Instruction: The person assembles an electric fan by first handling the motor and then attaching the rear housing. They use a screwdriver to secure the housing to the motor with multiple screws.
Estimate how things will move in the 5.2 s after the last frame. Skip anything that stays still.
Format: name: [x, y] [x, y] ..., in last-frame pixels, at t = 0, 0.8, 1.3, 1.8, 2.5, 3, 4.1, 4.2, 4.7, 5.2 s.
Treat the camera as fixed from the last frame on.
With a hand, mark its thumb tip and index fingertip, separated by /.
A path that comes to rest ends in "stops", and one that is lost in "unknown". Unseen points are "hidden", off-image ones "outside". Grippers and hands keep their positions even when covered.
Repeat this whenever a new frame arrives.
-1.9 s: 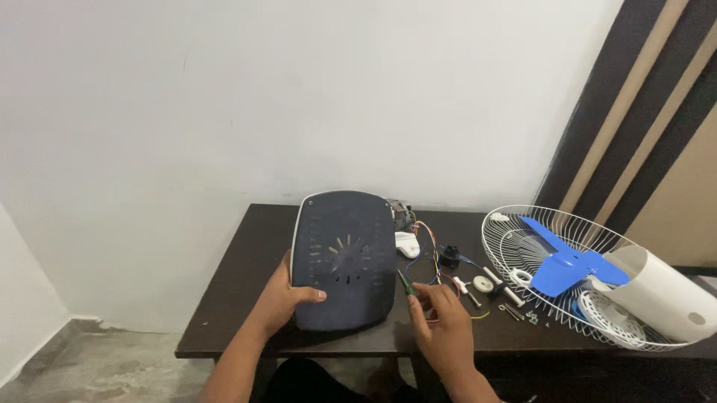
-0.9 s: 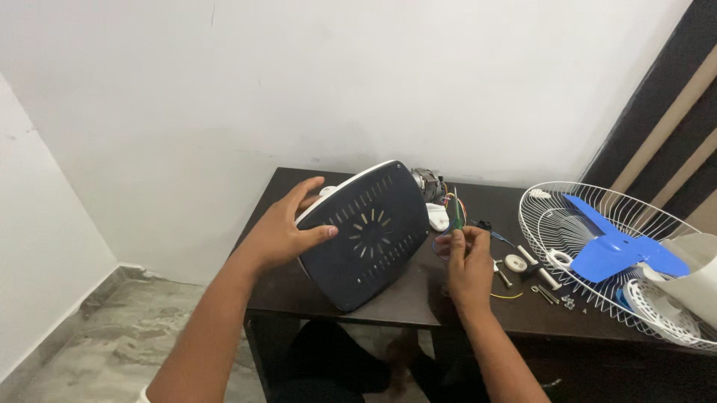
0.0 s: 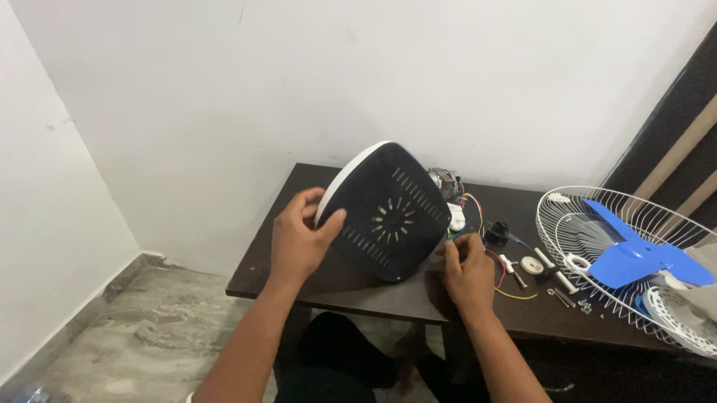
black and white fan base: [387, 213] [403, 206] [407, 204] [412, 205] [408, 210] stops
green-handled screwdriver: [450, 234] [449, 243] [422, 281] [409, 301] [403, 299] [402, 298] stops
left hand: [342, 210]/[323, 193] [384, 235]/[375, 215] [386, 236]/[380, 242] [392, 245]/[385, 243] [390, 249]/[385, 246] [391, 248]/[385, 250] [392, 253]/[384, 254] stops
right hand: [449, 239]/[455, 246] [445, 246]/[451, 235] [425, 290]/[430, 277] [406, 304]/[411, 295] [401, 299]/[406, 295] [399, 305]/[405, 296] [405, 288]/[398, 301] [401, 292]/[399, 300] [396, 304]/[398, 291] [401, 296]/[405, 299]

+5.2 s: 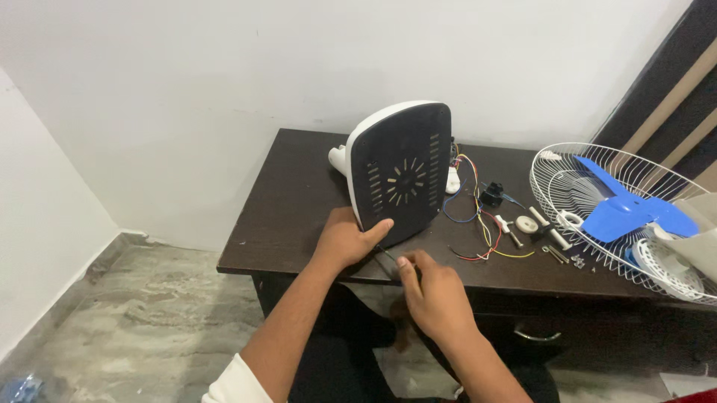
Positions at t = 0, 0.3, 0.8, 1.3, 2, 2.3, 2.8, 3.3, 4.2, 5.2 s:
right hand: [400, 265]/[404, 267] [393, 274]/[393, 260] [401, 259]/[404, 261] [390, 273]/[391, 257] [392, 262]/[400, 255] [393, 262]/[398, 257] [402, 256]/[406, 260] [411, 251]/[405, 271] [398, 269]/[402, 262] [394, 264]/[407, 267]

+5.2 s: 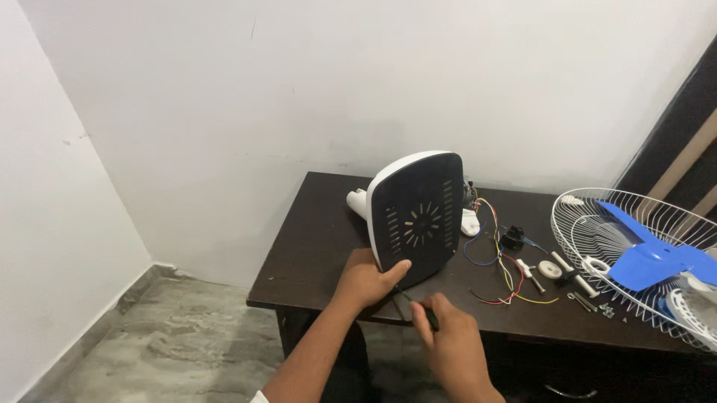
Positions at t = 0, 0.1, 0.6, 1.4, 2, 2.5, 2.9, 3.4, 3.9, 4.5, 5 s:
right hand: [412, 304]/[424, 307] [413, 307]/[426, 308] [417, 310]/[427, 320] [413, 309]/[420, 308] [415, 305]/[419, 307] [412, 312]/[417, 301] [413, 312]/[421, 306] [411, 311]/[422, 305] [415, 312]/[424, 307] [415, 315]/[419, 305] [410, 318]/[417, 311]

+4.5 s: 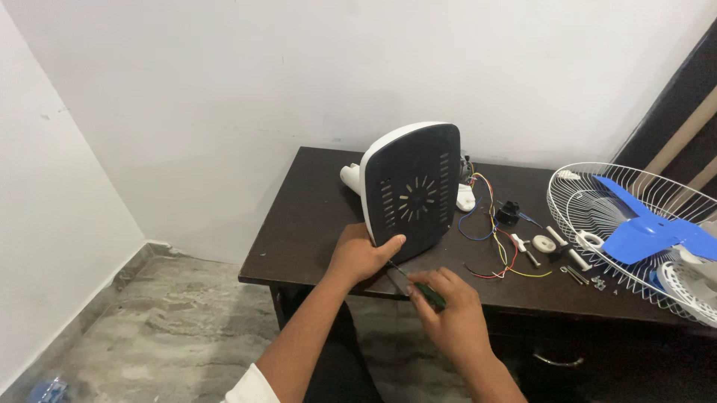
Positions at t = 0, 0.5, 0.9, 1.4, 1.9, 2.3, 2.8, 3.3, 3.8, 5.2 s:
green-handled screwdriver: [416, 285] [414, 289] [417, 289] [414, 288] [417, 284] [433, 280] [410, 273] stops
right hand: [410, 288]/[414, 278] [405, 291]/[412, 285] [409, 290]/[413, 281] [411, 286]/[413, 281] [417, 284]/[418, 277] [430, 285]/[432, 271] [399, 271]/[403, 262] [393, 266]/[400, 261] [393, 268]/[400, 261] [399, 266]/[403, 258]

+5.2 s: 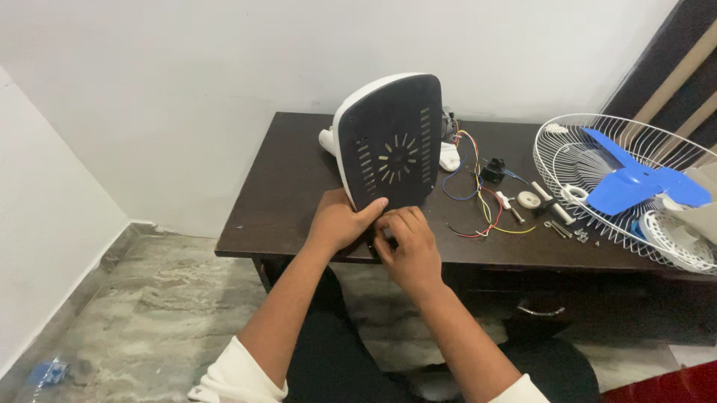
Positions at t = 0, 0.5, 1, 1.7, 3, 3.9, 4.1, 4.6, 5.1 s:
black and white fan base: [390, 150] [390, 156] [384, 153] [379, 151] [381, 155] [386, 150] [385, 151] [384, 148] [415, 155]
green-handled screwdriver: [388, 240] [388, 240] [388, 240] [388, 240] [388, 240] [389, 248] [399, 231] [414, 216] [413, 219]
small metal screw: hidden [422, 208] [591, 243] [586, 238] hidden hidden hidden hidden hidden
left hand: [383, 205]/[373, 212] [385, 203]/[377, 204] [383, 203]/[374, 202] [380, 204]/[365, 205] [379, 204]/[371, 203] [355, 184]/[332, 172] [353, 186]/[333, 172] [341, 196]/[328, 172] [366, 198]/[352, 188]
right hand: [378, 236]/[381, 227] [428, 226]/[424, 209] [594, 245]/[600, 239] [586, 245]/[591, 236] [488, 247]/[485, 232] [408, 249]/[406, 240] [424, 227]/[416, 229] [433, 221]/[424, 225] [429, 226]/[420, 226]

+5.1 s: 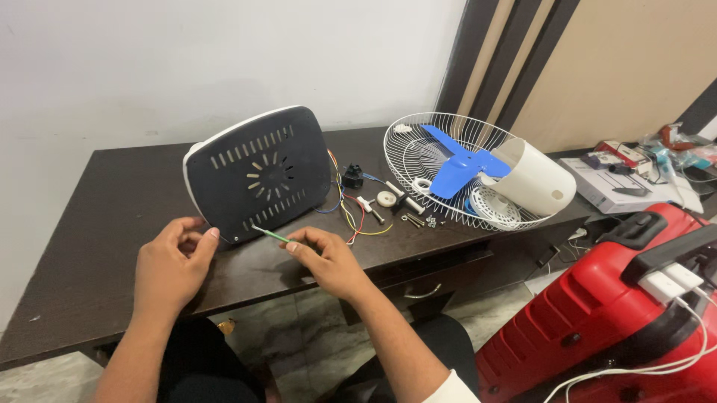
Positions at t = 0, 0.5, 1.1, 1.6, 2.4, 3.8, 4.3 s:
green-handled screwdriver: [285, 240] [287, 248] [287, 249] [281, 256] [272, 238] [264, 247] [272, 243]
left hand: [215, 234]/[199, 226] [214, 231]/[198, 223] [214, 239]/[190, 215] [190, 254]/[202, 219] [228, 225]/[191, 206] [235, 219]/[216, 233] [238, 220]/[224, 233]
right hand: [290, 247]/[283, 249] [286, 258]/[284, 251] [284, 254]/[281, 247] [280, 264]/[280, 253] [268, 238]/[267, 235] [265, 244]/[263, 244] [294, 233]/[275, 239]

